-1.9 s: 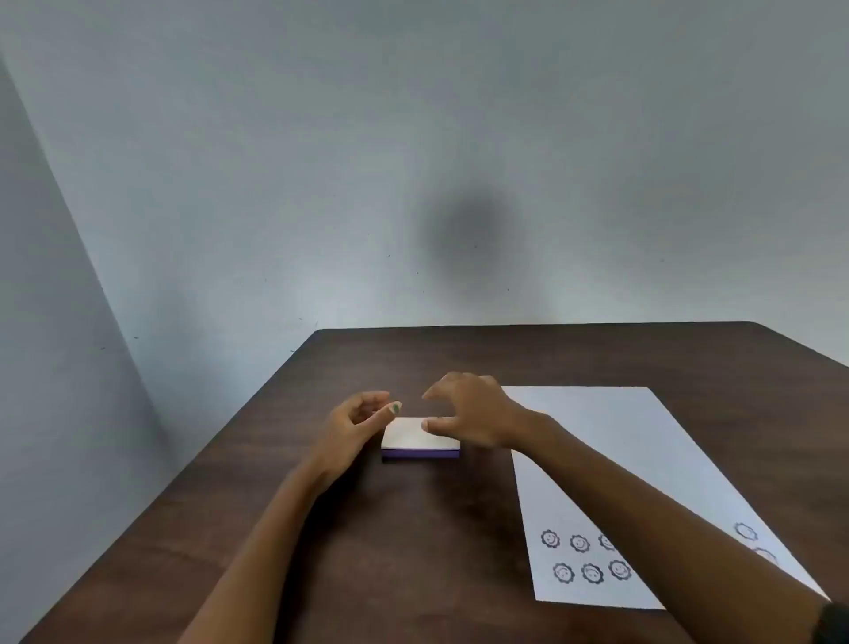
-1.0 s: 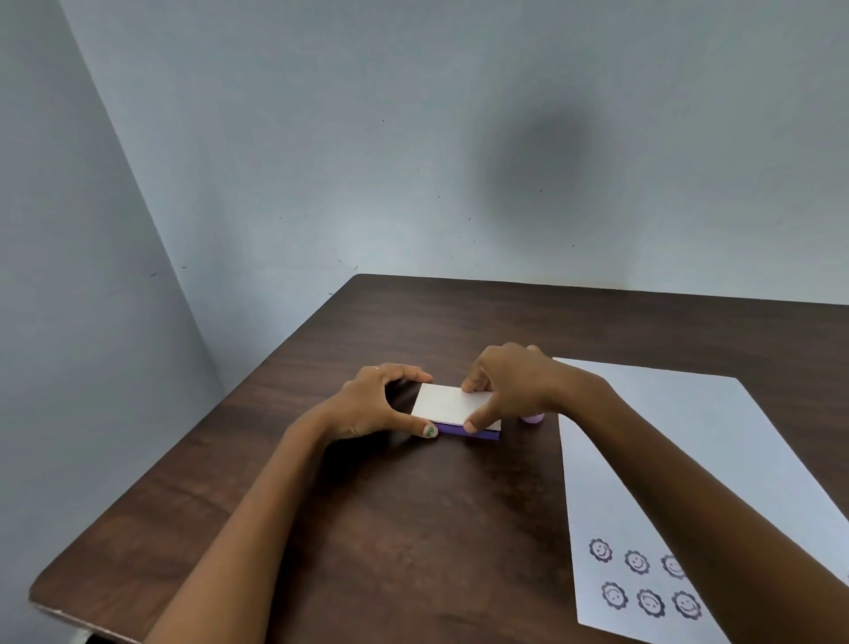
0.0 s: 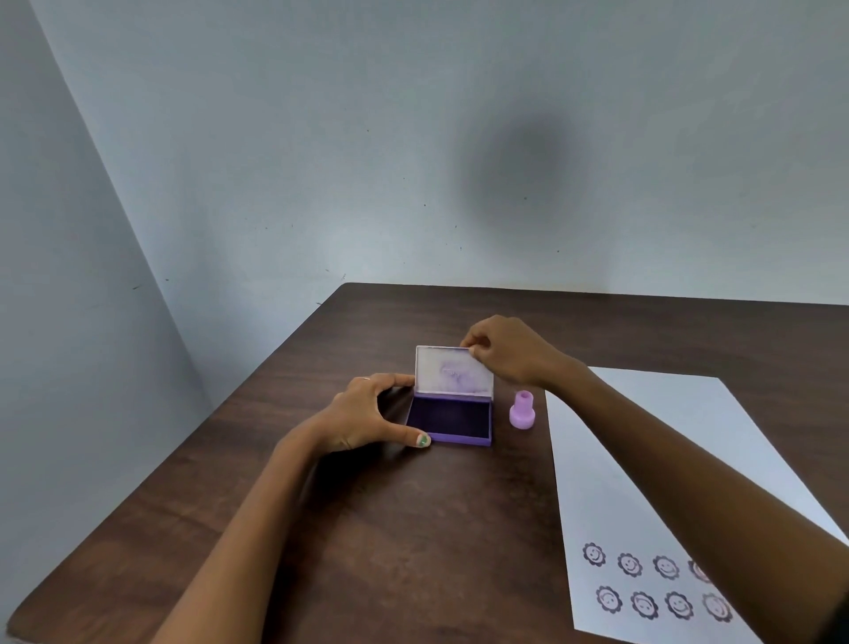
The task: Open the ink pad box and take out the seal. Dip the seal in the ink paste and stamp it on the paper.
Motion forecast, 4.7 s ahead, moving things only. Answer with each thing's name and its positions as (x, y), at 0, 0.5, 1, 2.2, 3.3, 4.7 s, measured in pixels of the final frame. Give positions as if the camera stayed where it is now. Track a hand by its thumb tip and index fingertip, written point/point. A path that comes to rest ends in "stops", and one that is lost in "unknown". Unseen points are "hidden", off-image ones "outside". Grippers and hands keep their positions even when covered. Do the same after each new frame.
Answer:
purple ink pad box with white lid: (451, 412) (450, 414) (452, 415) (469, 421) stops
small pink seal stamp: (523, 409) (523, 409) (523, 409) (516, 392) (550, 337) (454, 394)
round stamp cap with yellow smiley: (523, 424) (523, 424) (523, 424) (497, 389) (512, 401) (529, 443)
left hand: (431, 438)/(418, 376) (429, 440)/(421, 379) (431, 442)/(422, 378) (507, 404)/(500, 365) (518, 405)/(515, 375) (417, 444)/(413, 388)
right hand: (470, 343)/(460, 348) (470, 364)/(471, 376) (465, 349)/(468, 370) (514, 389)/(499, 375) (558, 344)/(546, 323) (451, 381)/(448, 378)

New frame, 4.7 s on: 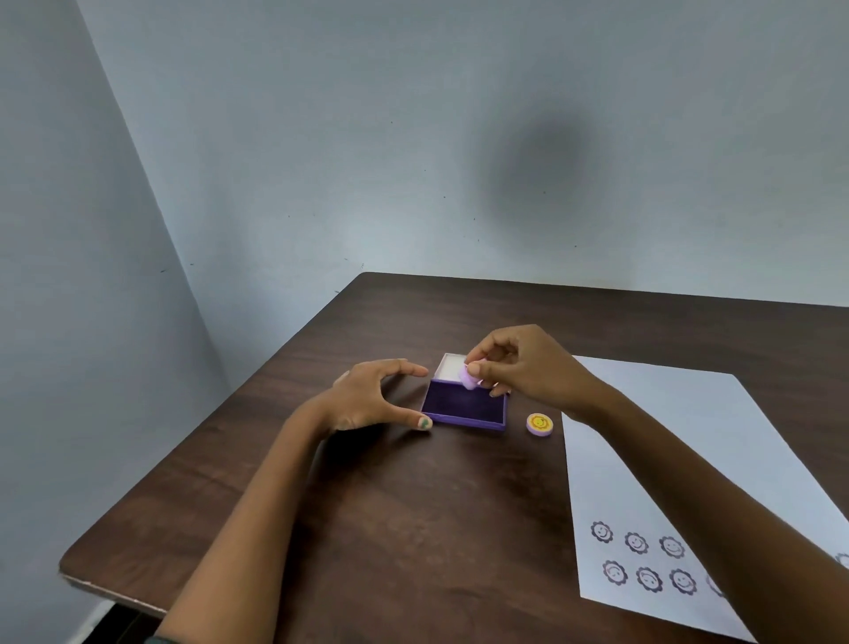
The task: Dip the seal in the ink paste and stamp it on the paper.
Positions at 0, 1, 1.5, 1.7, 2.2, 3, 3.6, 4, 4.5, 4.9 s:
purple ink pad box with white lid: (466, 402) (462, 418) (452, 412) (452, 412) (450, 414) (448, 414) (452, 412) (452, 413) (466, 400) (469, 401)
small pink seal stamp: (471, 376) (439, 393) (437, 395) (437, 394) (437, 396) (437, 395) (437, 395) (436, 395) (484, 338) (545, 336)
left hand: (433, 423)/(430, 371) (435, 418)/(434, 370) (435, 421)/(437, 369) (436, 422)/(439, 372) (435, 421)/(436, 371) (437, 423)/(439, 373) (435, 421)/(436, 371) (436, 422)/(438, 372) (439, 423)/(430, 369) (458, 410)/(436, 347)
right hand: (468, 364)/(465, 362) (421, 390)/(434, 374) (441, 390)/(432, 366) (436, 387)/(431, 370) (433, 391)/(429, 378) (438, 389)/(430, 378) (437, 388)/(432, 372) (434, 390)/(430, 383) (497, 336)/(481, 336) (560, 340)/(542, 334)

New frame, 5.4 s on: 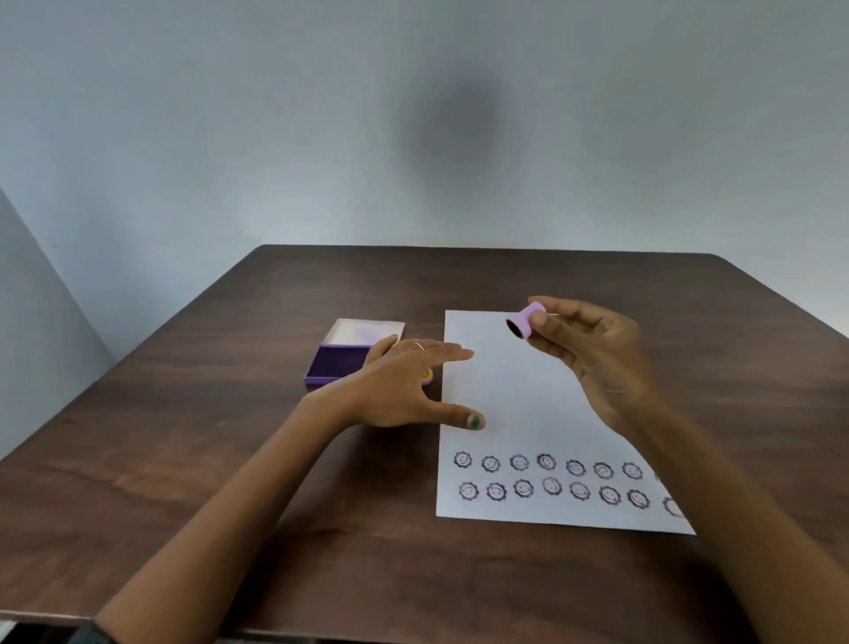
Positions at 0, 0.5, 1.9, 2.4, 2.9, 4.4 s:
small pink seal stamp: (525, 320) (525, 332) (589, 439) (587, 443) (585, 446) (582, 449)
left hand: (478, 415)/(472, 350) (468, 489)/(476, 377) (505, 494)/(502, 382) stops
right hand: (541, 317)/(532, 300) (532, 327)/(532, 309) (580, 447)/(582, 411) (578, 450)/(579, 412) (577, 453)/(579, 423) (576, 454)/(579, 430)

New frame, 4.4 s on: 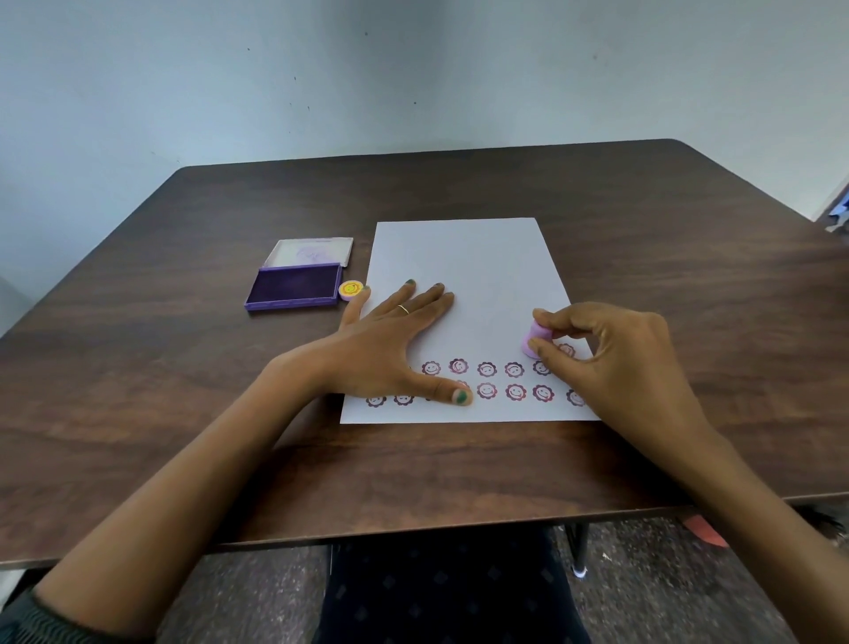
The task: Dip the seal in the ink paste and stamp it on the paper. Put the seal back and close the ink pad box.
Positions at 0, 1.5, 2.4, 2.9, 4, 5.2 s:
small pink seal stamp: (536, 340) (509, 198) (433, 220) (409, 210) (385, 224) (386, 232)
round stamp cap with yellow smiley: (350, 289) (350, 289) (348, 285) (356, 214) (365, 228) (374, 239)
left hand: (462, 392)/(456, 287) (394, 270)/(384, 241) (359, 276)/(354, 266) (357, 216)/(363, 201) (366, 237)/(360, 208) (336, 220)/(341, 207)
right hand: (530, 345)/(533, 322) (522, 189)/(522, 186) (437, 209)/(443, 203) (423, 200)/(412, 203) (398, 216)/(394, 208) (391, 221)/(396, 206)

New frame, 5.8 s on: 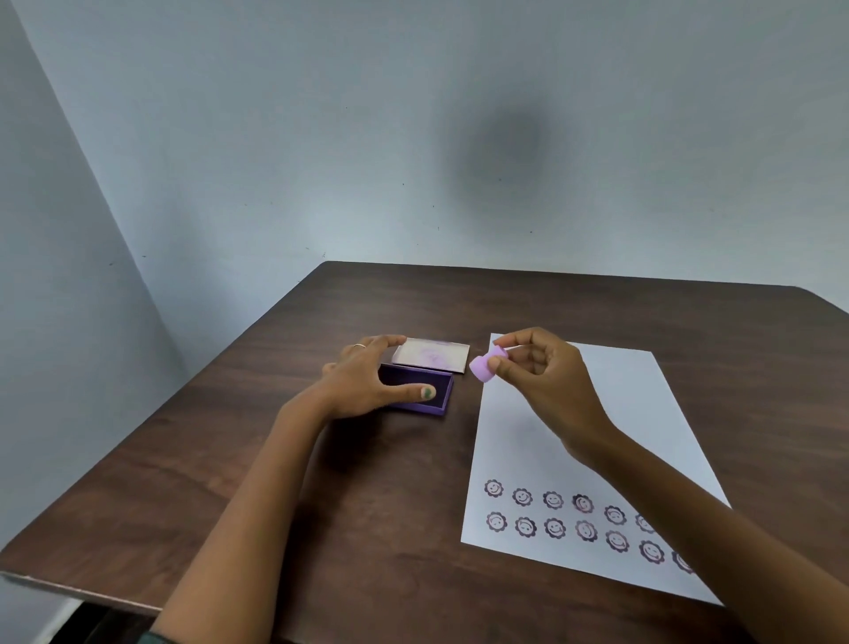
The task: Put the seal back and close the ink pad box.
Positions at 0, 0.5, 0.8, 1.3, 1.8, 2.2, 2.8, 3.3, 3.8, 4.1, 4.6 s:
purple ink pad box with white lid: (419, 381) (414, 383) (413, 383) (413, 384) (415, 384) (413, 384) (409, 385) stops
round stamp cap with yellow smiley: (479, 372) (471, 387) (475, 384) (475, 384) (475, 384) (475, 384) hidden hidden hidden hidden hidden
left hand: (431, 390)/(405, 337) (416, 413)/(400, 350) (410, 410)/(396, 352) (402, 405)/(386, 354) (403, 404)/(387, 360) (404, 405)/(382, 364) (405, 405)/(373, 363) (403, 404)/(381, 362) (395, 403)/(390, 353) (396, 402)/(391, 359) (401, 407)/(397, 356)
right hand: (490, 354)/(498, 339) (466, 360)/(472, 353) (463, 355)/(474, 340) (454, 344)/(458, 341) (455, 341)/(456, 341) (441, 315)/(436, 317) (423, 345)/(408, 341) (415, 387)/(405, 377) (419, 411)/(416, 363) stops

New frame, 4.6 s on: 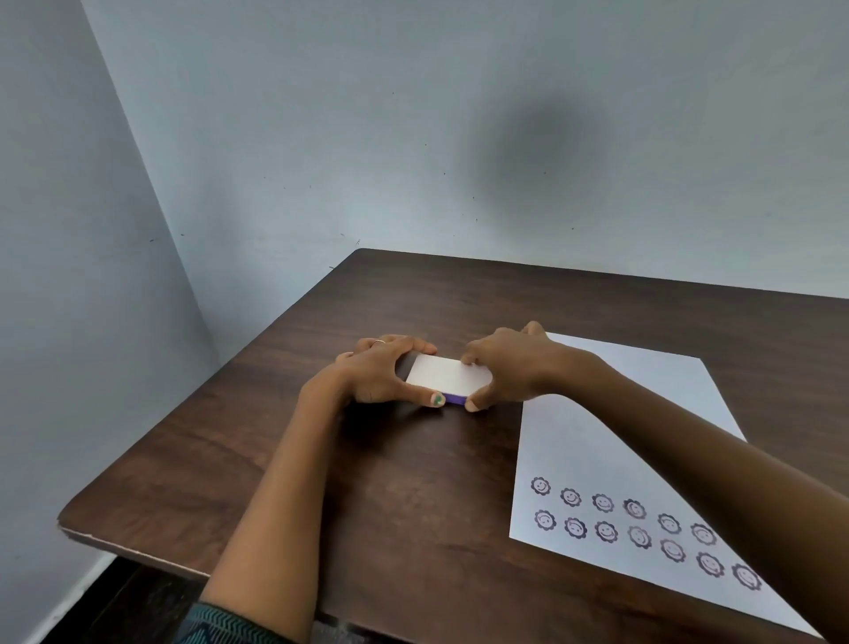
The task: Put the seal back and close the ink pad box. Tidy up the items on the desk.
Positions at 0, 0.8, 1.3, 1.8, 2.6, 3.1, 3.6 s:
purple ink pad box with white lid: (447, 378) (441, 385) (454, 383) (464, 390) stops
left hand: (442, 398)/(438, 346) (454, 402)/(445, 351) (465, 394)/(442, 338) (478, 399)/(463, 352) (481, 403)/(471, 359) (481, 402)/(471, 355) (482, 391)/(471, 353)
right hand: (461, 402)/(462, 357) (460, 400)/(458, 352) (566, 363)/(583, 351) (560, 371)/(582, 362) (596, 390)/(612, 371) (575, 399)/(596, 371) (514, 364)/(511, 348)

